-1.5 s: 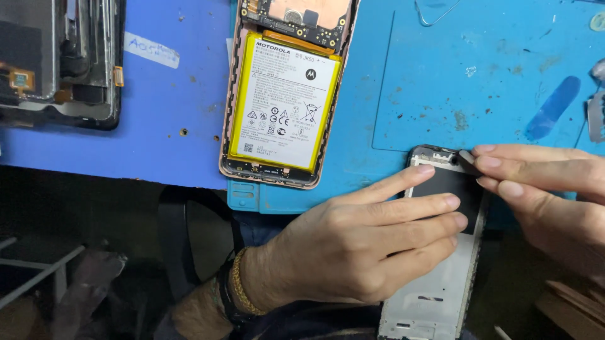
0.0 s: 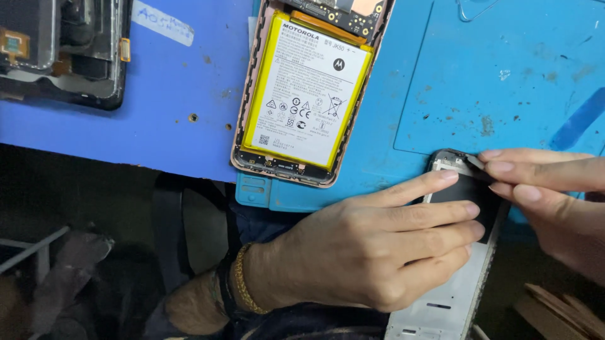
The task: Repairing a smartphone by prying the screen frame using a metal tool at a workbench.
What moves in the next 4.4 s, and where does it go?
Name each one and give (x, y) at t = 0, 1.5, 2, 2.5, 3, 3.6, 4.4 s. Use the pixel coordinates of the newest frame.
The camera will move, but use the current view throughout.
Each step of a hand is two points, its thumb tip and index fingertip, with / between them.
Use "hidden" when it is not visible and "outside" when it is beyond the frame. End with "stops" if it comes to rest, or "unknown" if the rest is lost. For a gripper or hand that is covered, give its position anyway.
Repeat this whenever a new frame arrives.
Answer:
black and silver phone screen frame: (446, 253) (447, 253) (447, 255) (446, 258) (451, 263) (456, 264) (459, 237)
metal blade tool with slim handle: (482, 168) (474, 160) (463, 159) (461, 159) (564, 138) (525, 171) (557, 223)
left hand: (452, 263)/(462, 248) (448, 259)/(464, 242) (449, 266)/(465, 245) (445, 265)/(463, 245) (454, 272)/(465, 253) (460, 272)/(470, 254) (422, 265)/(439, 255)
right hand: (528, 186)/(510, 176) (496, 186)/(520, 182) (478, 187)/(505, 181) (474, 182)/(498, 177) (568, 171)/(575, 163) (511, 168)/(537, 161) (516, 199)/(552, 200)

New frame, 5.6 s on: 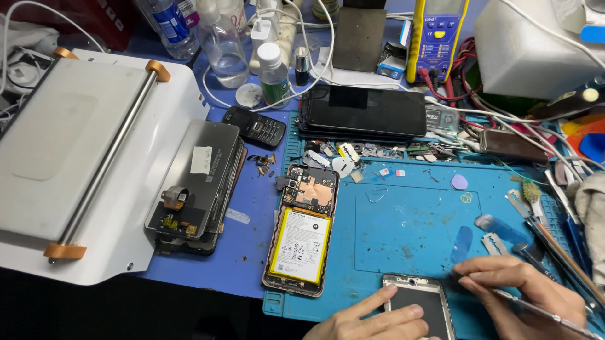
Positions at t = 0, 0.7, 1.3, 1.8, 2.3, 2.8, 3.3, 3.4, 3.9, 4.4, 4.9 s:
black and silver phone screen frame: (418, 321) (372, 318) (430, 336) stops
metal blade tool with slim handle: (499, 294) (494, 323) (537, 296) (542, 337) (491, 305) (487, 306) (489, 314) (485, 306) (488, 307) (485, 298) (487, 302)
left hand: outside/(422, 338) outside/(363, 330) outside outside/(420, 336) outside outside outside outside outside outside outside
right hand: (463, 280)/(475, 278) (476, 311)/(476, 304) (514, 288)/(525, 289) (546, 329)/outside (499, 306)/(502, 301) (492, 300)/(489, 301) (492, 310)/(490, 313) (492, 305)/(496, 299) (494, 301)/(506, 301) (493, 294)/(499, 288) (494, 300)/(508, 300)

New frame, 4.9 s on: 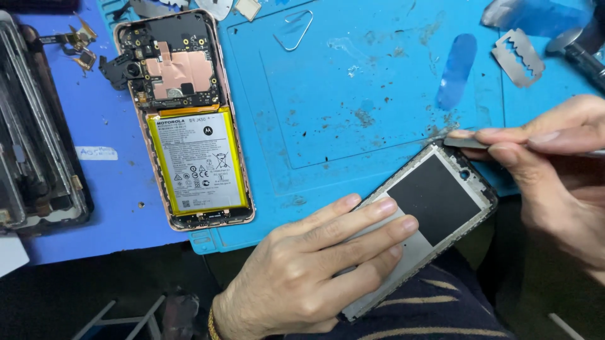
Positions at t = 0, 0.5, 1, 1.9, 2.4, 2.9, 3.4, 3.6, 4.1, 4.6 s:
black and silver phone screen frame: (401, 233) (400, 236) (403, 247) (419, 237) (423, 243) (419, 233) (405, 242) (408, 227) (411, 218) (423, 230)
metal blade tool with slim handle: (495, 145) (497, 143) (497, 152) (524, 134) (529, 140) (527, 135) (540, 133) (527, 127) (512, 123) (521, 128)
left hand: (377, 270)/(390, 256) (371, 274)/(391, 257) (351, 306)/(389, 266) (375, 284)/(402, 264) (377, 290)/(402, 264) (378, 278)/(396, 255) (371, 291)/(403, 258) (356, 272)/(404, 241) (375, 262)/(404, 234) (388, 266)/(402, 244)
right hand: (508, 139)/(533, 136) (510, 141)/(534, 128) (504, 140)/(522, 155) (510, 124)/(558, 131) (516, 127)/(566, 138) (512, 125)/(566, 118) (516, 127)/(580, 116) (512, 118)/(577, 98) (505, 113)/(522, 110) (504, 127)/(553, 112)

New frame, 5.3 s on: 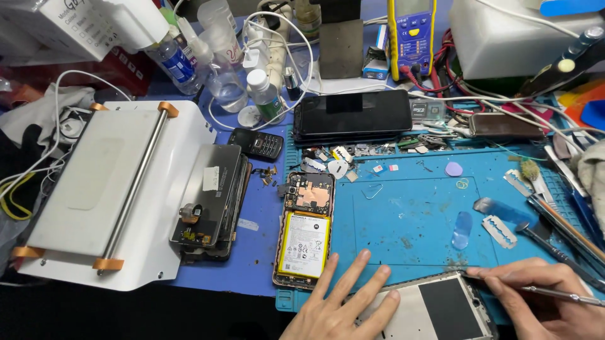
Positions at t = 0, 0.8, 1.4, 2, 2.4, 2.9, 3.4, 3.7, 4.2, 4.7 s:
black and silver phone screen frame: (421, 314) (404, 293) (389, 287) stops
metal blade tool with slim handle: (510, 286) (512, 279) (500, 291) (478, 289) (485, 291) (487, 294) (496, 308) (478, 299) (479, 302) (476, 298)
left hand: (384, 327)/(394, 298) (384, 310)/(402, 281) (414, 305)/(419, 274) (413, 313)/(419, 283) (412, 313)/(418, 283) (413, 311)/(419, 283) (411, 306)/(418, 278) stops
right hand: (497, 277)/(513, 274) (496, 271)/(515, 264) (502, 292)/(495, 289) (486, 282)/(480, 283) (491, 285)/(488, 291) (492, 287)/(489, 291) (508, 302)/(497, 302) (493, 301)/(495, 298) (494, 304)/(496, 308) (495, 304)/(498, 296)

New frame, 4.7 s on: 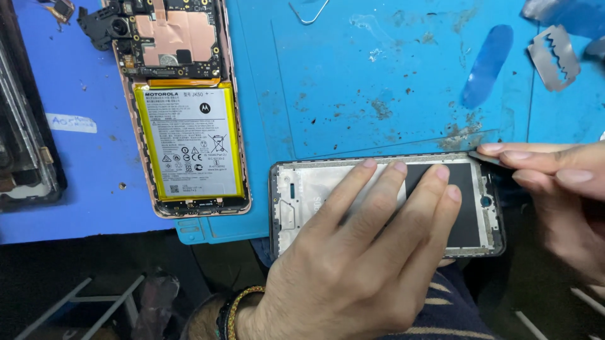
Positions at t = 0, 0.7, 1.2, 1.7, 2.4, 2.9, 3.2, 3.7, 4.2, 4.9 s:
black and silver phone screen frame: (387, 209) (385, 208) (385, 209) (383, 208) (384, 210) (385, 211) (386, 211) (383, 207) (382, 205) (388, 195)
metal blade tool with slim handle: (508, 164) (502, 164) (508, 163) (499, 162) (486, 162) (492, 165) (518, 161) (509, 161) (526, 158) (517, 164)
left hand: (431, 239)/(447, 184) (429, 236)/(446, 186) (432, 239)/(445, 183) (432, 235)/(441, 182) (431, 239)/(444, 188) (433, 244)/(448, 191) (431, 241)/(450, 189) (429, 233)/(441, 185) (429, 235)/(443, 184) (437, 249)/(459, 198)
right hand: (535, 170)/(556, 166) (527, 170)/(552, 163) (536, 170)/(557, 172) (526, 162)/(552, 170) (510, 163)/(544, 168) (514, 164)/(538, 168) (544, 154)/(543, 170) (535, 157)/(541, 170) (562, 153)/(551, 168) (542, 167)/(556, 168)

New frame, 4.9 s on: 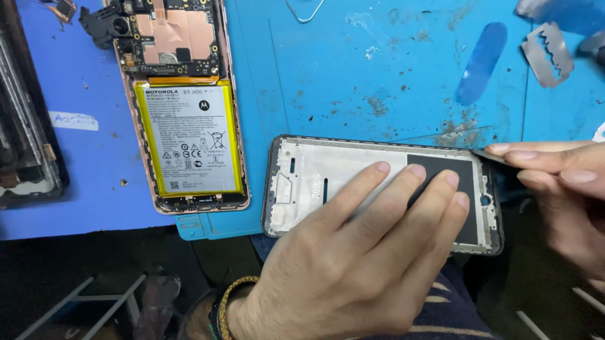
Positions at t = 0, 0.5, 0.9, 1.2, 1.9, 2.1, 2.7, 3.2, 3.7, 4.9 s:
black and silver phone screen frame: (383, 195) (378, 197) (379, 198) (377, 200) (378, 198) (380, 198) (380, 199) (379, 207) (389, 215) (407, 236)
metal blade tool with slim handle: (512, 163) (498, 164) (500, 165) (503, 168) (490, 164) (506, 164) (513, 163) (516, 166) (487, 159) (561, 134)
left hand: (431, 248)/(453, 197) (426, 249)/(448, 199) (425, 250)/(448, 200) (423, 248)/(445, 201) (425, 251)/(448, 204) (424, 249)/(448, 204) (428, 249)/(449, 204) (436, 257)/(457, 212) (444, 262)/(467, 245) (472, 289)/(487, 270)
right hand: (537, 167)/(551, 167) (513, 177)/(548, 164) (517, 172)/(552, 172) (520, 172)/(532, 181) (511, 172)/(541, 175) (531, 169)/(554, 170) (547, 174)/(560, 166) (543, 173)/(574, 174) (507, 169)/(533, 159) (571, 139)/(555, 132)

